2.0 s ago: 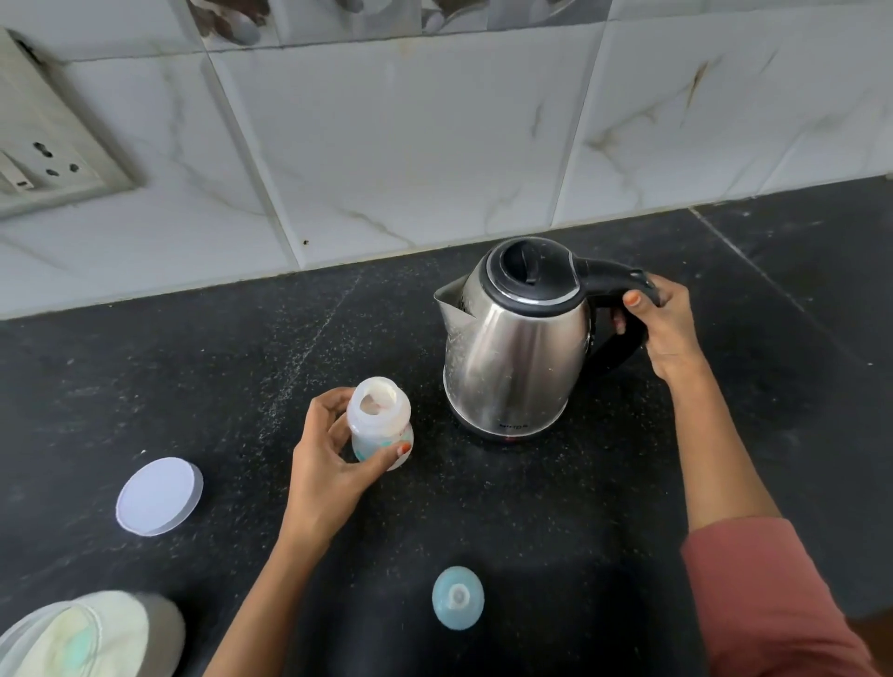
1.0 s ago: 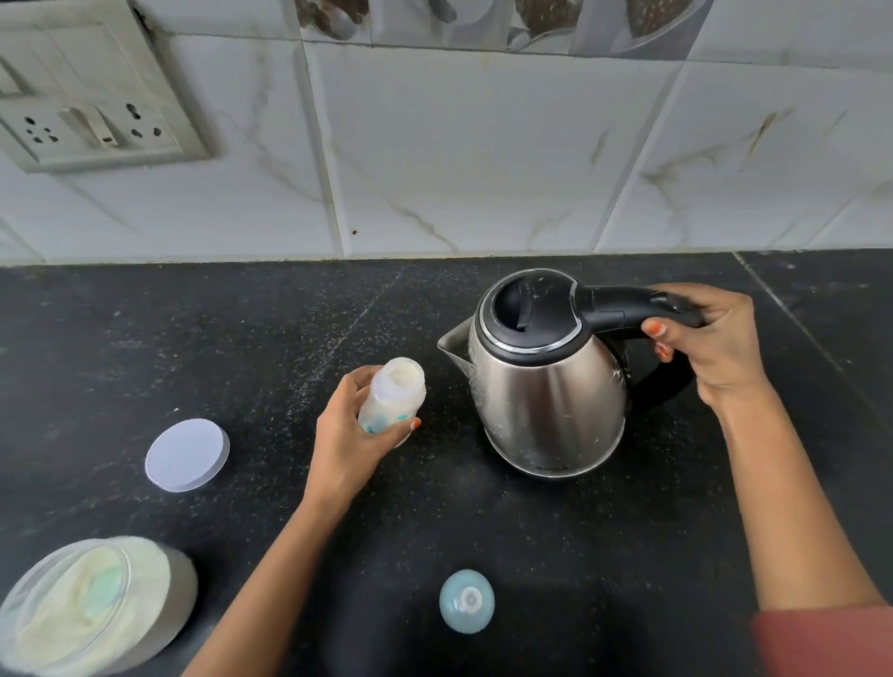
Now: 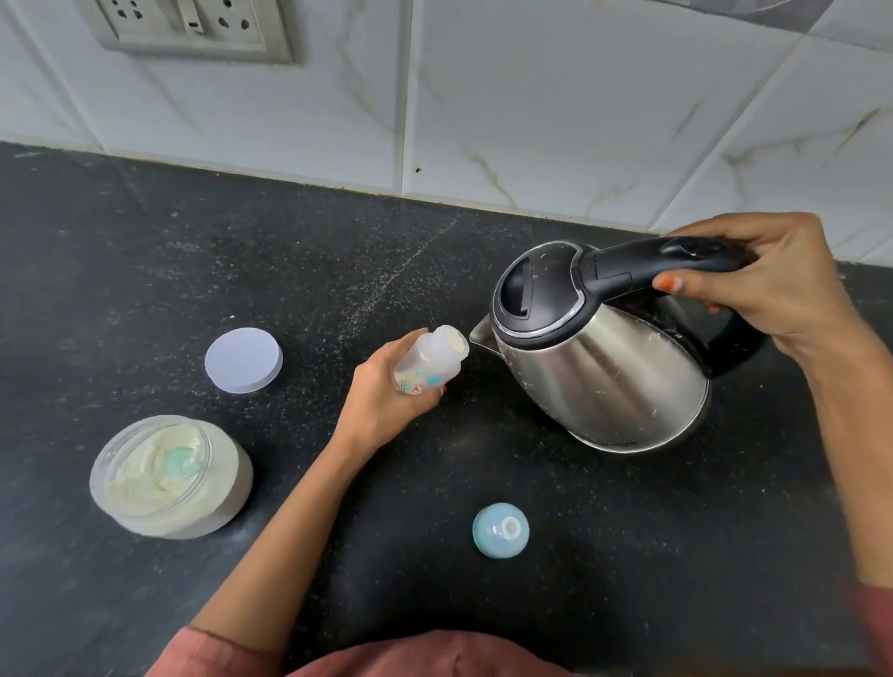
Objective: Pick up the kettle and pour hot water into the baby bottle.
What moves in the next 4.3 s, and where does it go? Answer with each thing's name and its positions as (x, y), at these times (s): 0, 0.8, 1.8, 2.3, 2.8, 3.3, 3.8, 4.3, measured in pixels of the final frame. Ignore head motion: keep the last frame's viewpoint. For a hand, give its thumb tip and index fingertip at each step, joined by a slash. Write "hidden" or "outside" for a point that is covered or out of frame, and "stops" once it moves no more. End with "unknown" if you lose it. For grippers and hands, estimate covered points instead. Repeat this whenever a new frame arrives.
right hand: (657, 277)/(662, 230) (640, 280)/(640, 225) (652, 278)/(649, 212) (654, 271)/(646, 213) (651, 271)/(650, 200) (652, 267)/(653, 197) (658, 253)/(651, 201) (658, 266)/(657, 200)

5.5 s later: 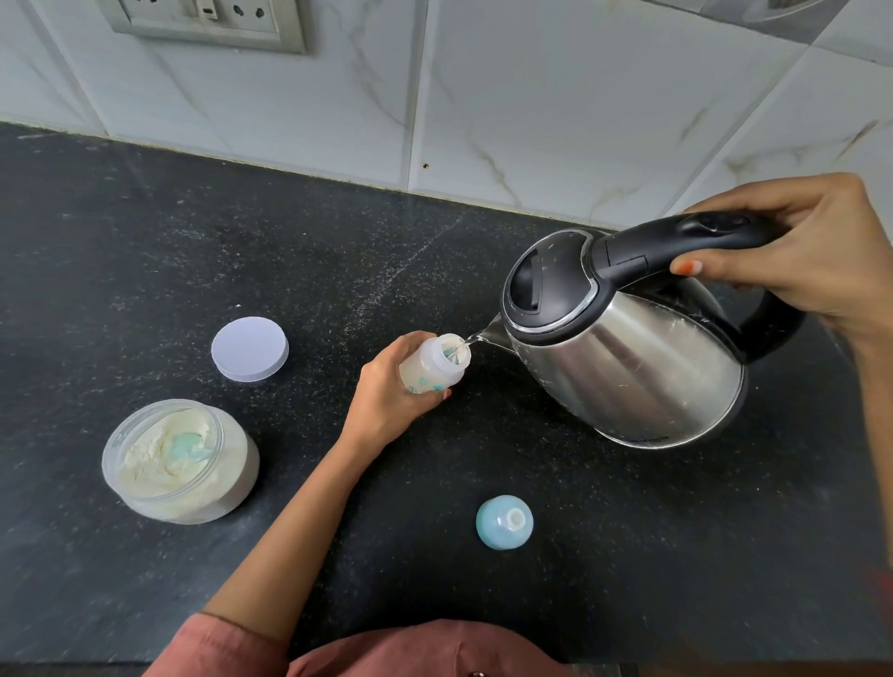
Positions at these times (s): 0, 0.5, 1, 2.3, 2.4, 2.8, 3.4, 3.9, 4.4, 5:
stainless steel electric kettle: (624, 336) (625, 336) (623, 336) (626, 337) (624, 338) (622, 344) (624, 361) (659, 349) (667, 336) (678, 330)
translucent baby bottle: (434, 364) (435, 366) (435, 366) (437, 366) (437, 367) (438, 369) (440, 370) (450, 377) (457, 385) (465, 381)
left hand: (447, 395)/(433, 339) (447, 396)/(435, 337) (447, 396)/(436, 339) (450, 398)/(438, 340) (450, 398)/(438, 340) (452, 399)/(441, 343) (457, 395)/(442, 340) (466, 400)/(452, 345) (472, 405)/(457, 350) (481, 405)/(465, 348)
right hand: (670, 264)/(671, 194) (667, 263)/(669, 202) (668, 264)/(668, 202) (674, 263)/(672, 201) (673, 266)/(671, 199) (672, 274)/(670, 202) (706, 294)/(739, 247) (806, 309)/(825, 289) (805, 312)/(820, 299) (844, 307)/(816, 295)

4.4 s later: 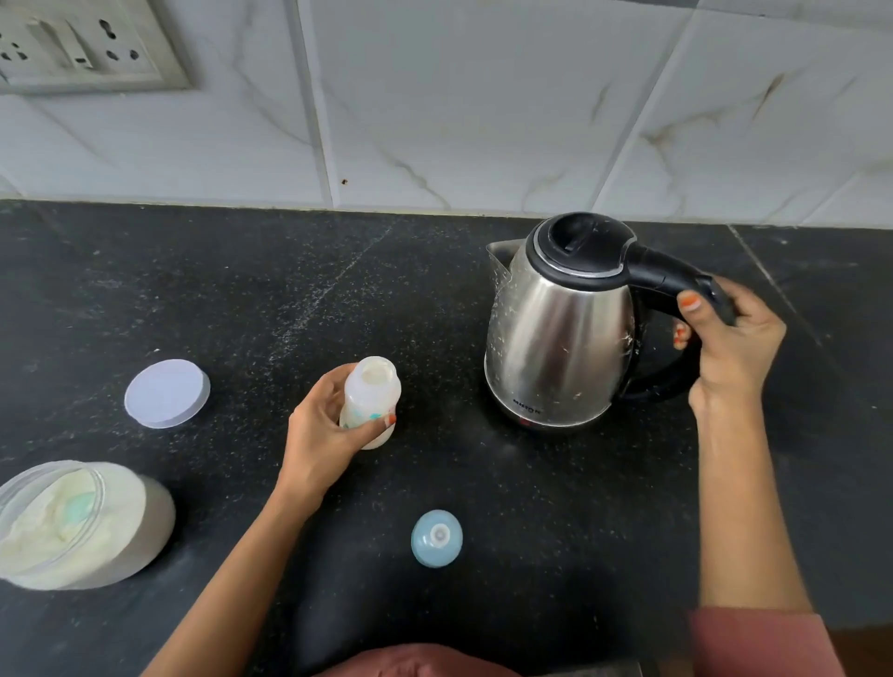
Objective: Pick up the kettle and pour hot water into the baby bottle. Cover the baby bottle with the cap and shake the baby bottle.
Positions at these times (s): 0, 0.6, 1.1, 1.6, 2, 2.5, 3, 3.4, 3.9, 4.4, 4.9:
stainless steel electric kettle: (569, 324) (586, 315) stops
translucent baby bottle: (370, 402) (379, 397) (379, 412) (361, 482) (343, 517) (332, 526) (328, 532) stops
blue and clear bottle cap: (437, 537) (437, 537) (437, 537) (437, 537) (437, 537) (411, 509) (328, 506) (327, 507) (333, 503) (330, 507) (328, 508)
left hand: (391, 420)/(364, 367) (400, 419)/(374, 363) (401, 437)/(372, 378) (386, 504)/(354, 447) (368, 542)/(336, 485) (359, 557)/(335, 484) (353, 555)/(332, 487) stops
right hand: (689, 282)/(702, 267) (730, 271)/(710, 262) (703, 293)/(716, 267) (561, 469)/(564, 457) (411, 576)/(437, 491) (378, 537)/(413, 463) (302, 546)/(318, 452) (292, 538)/(328, 459) (316, 551)/(327, 470) (322, 551)/(326, 478) (324, 553)/(325, 473)

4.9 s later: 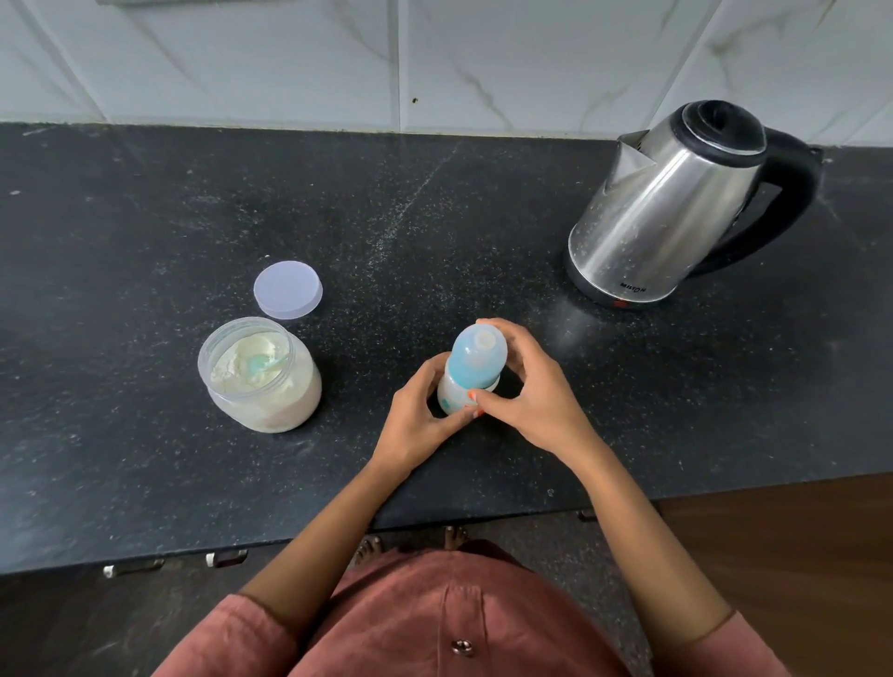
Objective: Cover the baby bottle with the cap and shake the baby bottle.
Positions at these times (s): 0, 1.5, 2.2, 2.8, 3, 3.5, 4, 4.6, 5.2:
translucent baby bottle: (462, 392) (462, 394) (462, 395) (460, 395) (461, 395) (459, 396) (462, 396) (466, 391) (533, 349)
blue and clear bottle cap: (476, 356) (477, 357) (477, 356) (475, 355) (476, 355) (474, 356) (476, 356) (477, 357) (590, 301)
left hand: (481, 407)/(464, 353) (479, 404)/(462, 353) (482, 408)/(463, 353) (481, 407)/(464, 352) (480, 409)/(459, 349) (471, 405)/(455, 353) (482, 406)/(465, 355) (471, 404)/(464, 358) (434, 373)/(420, 327)
right hand: (470, 396)/(475, 324) (454, 398)/(470, 320) (465, 395)/(468, 323) (459, 402)/(461, 329) (466, 396)/(462, 334) (445, 384)/(470, 339) (467, 396)/(461, 341) (442, 402)/(471, 342) (551, 324)/(547, 312)

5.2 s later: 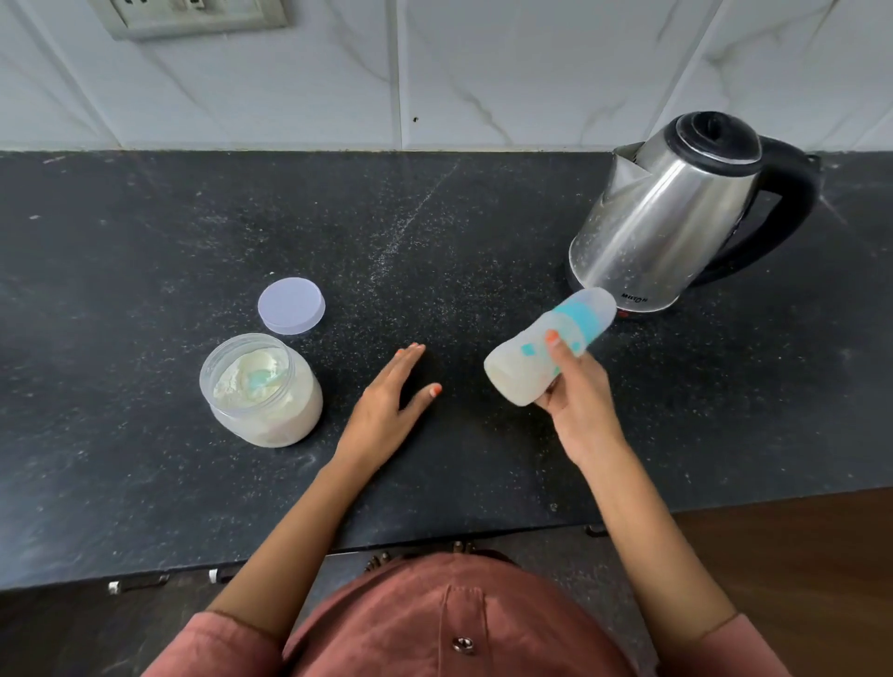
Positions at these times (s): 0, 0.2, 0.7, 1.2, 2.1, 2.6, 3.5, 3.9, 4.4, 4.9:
translucent baby bottle: (532, 362) (521, 387) (506, 423) (533, 368) (507, 400) (534, 362) (493, 418) (508, 403) (561, 350) (491, 417)
blue and clear bottle cap: (587, 313) (568, 325) (544, 348) (596, 317) (543, 323) (598, 318) (531, 339) (555, 329) (633, 316) (530, 334)
left hand: (435, 386)/(421, 341) (420, 363)/(405, 326) (413, 365)/(396, 328) stops
right hand: (549, 336)/(545, 324) (533, 360)/(525, 344) (519, 388)/(512, 372) (550, 351)/(549, 335) (514, 365)/(515, 353) (542, 335)/(547, 323) (497, 387)/(502, 365) (516, 373)/(521, 351) (575, 325)/(577, 313) (491, 400)/(492, 374)

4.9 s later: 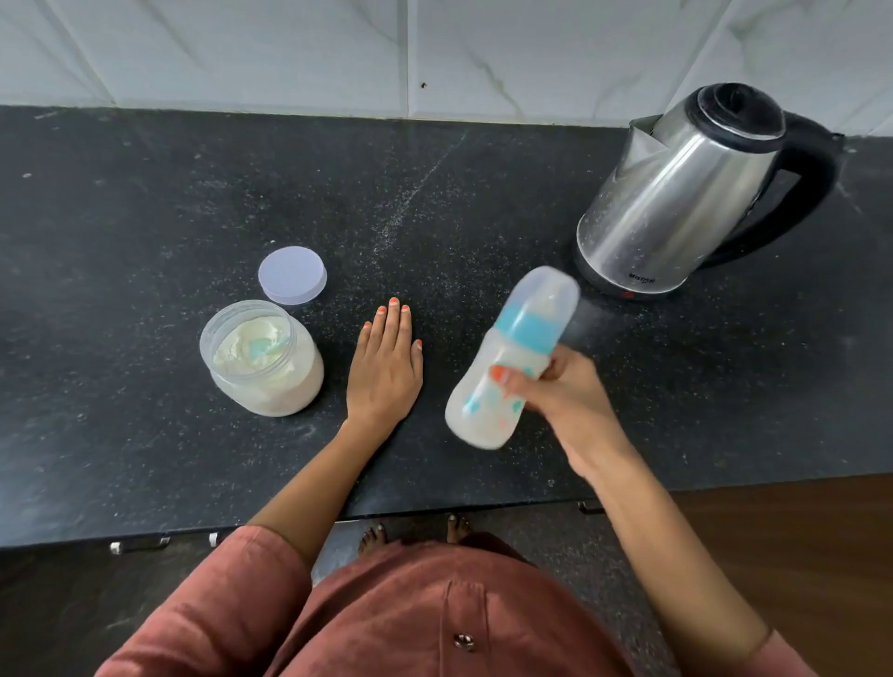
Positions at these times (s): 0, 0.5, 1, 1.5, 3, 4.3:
translucent baby bottle: (495, 391) (533, 365) (557, 331) (495, 402) (512, 380) (512, 393)
blue and clear bottle cap: (539, 309) (587, 295) (634, 293) (528, 316) (565, 305) (551, 310)
right hand: (496, 373)/(498, 348) (558, 332)/(541, 321) (572, 307)/(574, 292) (502, 371)/(496, 352) (524, 353)/(521, 329) (526, 359)/(515, 339)

